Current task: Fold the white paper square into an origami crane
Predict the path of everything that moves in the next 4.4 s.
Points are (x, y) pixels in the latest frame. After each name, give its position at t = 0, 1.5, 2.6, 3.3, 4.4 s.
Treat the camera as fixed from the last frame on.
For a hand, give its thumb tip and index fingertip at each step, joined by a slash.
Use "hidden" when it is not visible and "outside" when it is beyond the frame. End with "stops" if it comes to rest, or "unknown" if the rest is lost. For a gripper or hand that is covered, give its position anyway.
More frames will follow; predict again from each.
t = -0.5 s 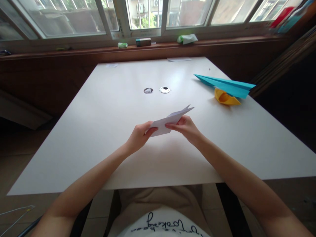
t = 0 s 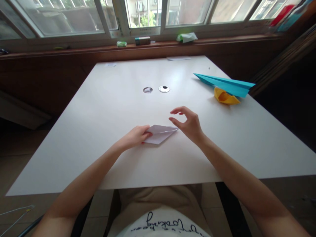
white folded origami paper: (158, 134) (160, 132) (158, 127) stops
left hand: (151, 134)/(149, 138) (157, 136)/(158, 133) (155, 132)/(155, 134) (154, 128)/(155, 128) (155, 130)/(157, 128)
right hand: (170, 120)/(172, 115) (164, 132)/(165, 131) (163, 133)/(163, 134) (162, 129)/(163, 130) (161, 129)/(164, 132)

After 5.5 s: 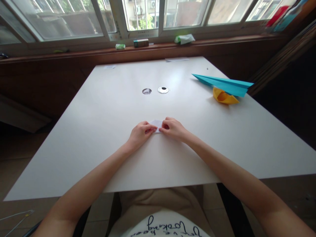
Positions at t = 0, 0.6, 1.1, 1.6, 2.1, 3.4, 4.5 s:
left hand: (154, 130)/(157, 129) (154, 132)/(157, 131) (155, 131)/(156, 131) (156, 131)/(156, 132) (155, 131)/(155, 132) (151, 137)/(155, 129) (141, 134)/(147, 133)

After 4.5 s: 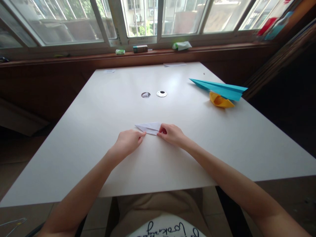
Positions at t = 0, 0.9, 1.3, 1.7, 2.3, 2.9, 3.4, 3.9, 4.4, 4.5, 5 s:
white folded origami paper: (155, 128) (153, 143) (153, 144) (156, 135) (157, 132) (156, 130) (155, 129) (155, 128) (156, 129) (156, 130) (158, 132)
left hand: (140, 137)/(146, 136) (149, 135)/(150, 131) (150, 137)/(152, 135) (155, 144)/(158, 136) (152, 137)/(156, 131) (152, 133)/(155, 133) (152, 131)/(152, 133) (152, 130)/(151, 133) (151, 130)/(155, 126) (152, 130)/(156, 128) (156, 135)/(158, 131)
right hand: (159, 134)/(161, 134) (162, 135)/(158, 139) (160, 140)/(157, 141) (161, 135)/(163, 132) (161, 136)/(162, 135) (161, 134)/(162, 136) (160, 130)/(162, 134) (160, 130)/(163, 132) (160, 130)/(163, 132) (160, 130)/(162, 132) (163, 133)/(165, 135)

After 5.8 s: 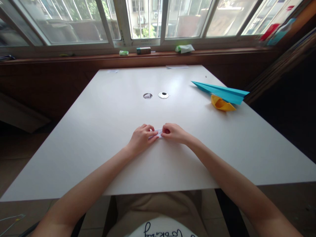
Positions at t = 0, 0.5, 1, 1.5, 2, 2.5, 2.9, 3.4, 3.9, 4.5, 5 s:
left hand: (157, 136)/(158, 134) (157, 137)/(160, 136) (157, 137)/(159, 137) (157, 137)/(159, 137) (157, 138)/(159, 138) (157, 137)/(160, 138) (157, 137)/(161, 137) (156, 136)/(160, 136) (156, 137)/(158, 137) (156, 134)/(156, 134) (157, 135)/(150, 135)
right hand: (163, 134)/(166, 136) (163, 134)/(166, 136) (163, 135)/(165, 135) (160, 137)/(165, 135) (162, 137)/(166, 135) (169, 137)/(173, 134) (171, 136)/(174, 135) (163, 135)/(161, 137) (165, 136)/(160, 139) stops

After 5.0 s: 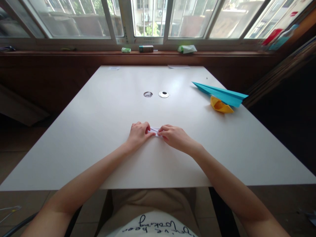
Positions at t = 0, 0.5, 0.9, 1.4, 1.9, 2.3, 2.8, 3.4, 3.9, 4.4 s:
white folded origami paper: (155, 132) (154, 132) (153, 132) (160, 134) (154, 137) (152, 121) (158, 134) (154, 131) (155, 131) (155, 128)
left hand: (155, 133)/(149, 132) (150, 133)/(142, 131) (147, 130)/(137, 130) (152, 133)/(144, 139) (154, 135)/(153, 130) (151, 127)/(149, 120) (156, 131)/(152, 136) (152, 129)/(147, 135) (153, 128)/(149, 134) (156, 133)/(156, 131)
right hand: (163, 136)/(157, 138) (164, 137)/(158, 138) (163, 137)/(158, 138) (165, 127)/(164, 128) (159, 136)/(157, 131) (161, 124)/(165, 125) (161, 132)/(161, 135) (156, 135)/(163, 138) (156, 133)/(166, 138) (157, 133)/(164, 133)

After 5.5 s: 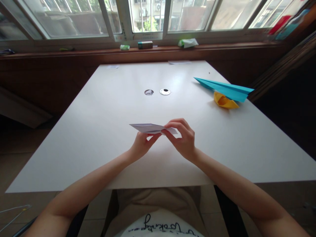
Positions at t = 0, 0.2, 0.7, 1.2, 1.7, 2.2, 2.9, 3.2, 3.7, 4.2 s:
white folded origami paper: (155, 129) (154, 129) (154, 127) (151, 126) (157, 122) (152, 120) (151, 123) (150, 121) (152, 124) (149, 121)
left hand: (160, 135)/(163, 130) (159, 135)/(162, 129) (158, 133)/(163, 131) (155, 134)/(160, 134) (161, 133)/(166, 132) (158, 129)/(162, 126) (152, 123)/(155, 129) (152, 123)/(156, 128) (158, 129)/(157, 132) (153, 124)/(153, 127)
right hand: (165, 130)/(165, 129) (165, 130)/(165, 130) (163, 129)/(165, 130) (159, 136)/(158, 138) (164, 130)/(166, 131) (161, 133)/(154, 130) (160, 132)/(156, 131) (159, 132)/(161, 126) (159, 133)/(160, 132) (158, 136)/(157, 136)

